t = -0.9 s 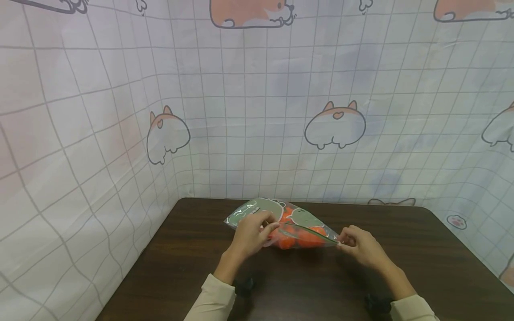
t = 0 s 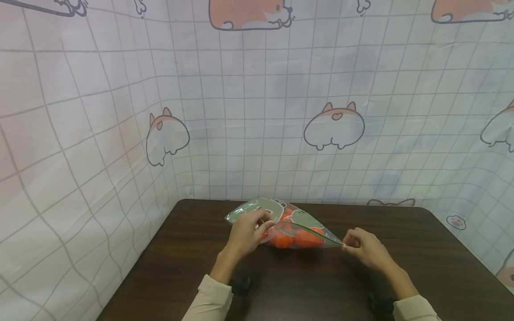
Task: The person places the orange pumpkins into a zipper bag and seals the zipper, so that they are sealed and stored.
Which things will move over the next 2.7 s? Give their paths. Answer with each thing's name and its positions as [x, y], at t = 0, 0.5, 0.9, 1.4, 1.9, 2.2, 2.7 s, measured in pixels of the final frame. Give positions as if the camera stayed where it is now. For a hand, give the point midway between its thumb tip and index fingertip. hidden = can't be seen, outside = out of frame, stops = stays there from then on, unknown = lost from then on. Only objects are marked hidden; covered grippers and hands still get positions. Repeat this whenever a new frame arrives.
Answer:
left hand: [272, 221] [271, 220] [271, 221] [279, 227] [296, 243] [303, 251] [312, 268]
right hand: [340, 244] [341, 244] [340, 241] [335, 242] [331, 237] stops

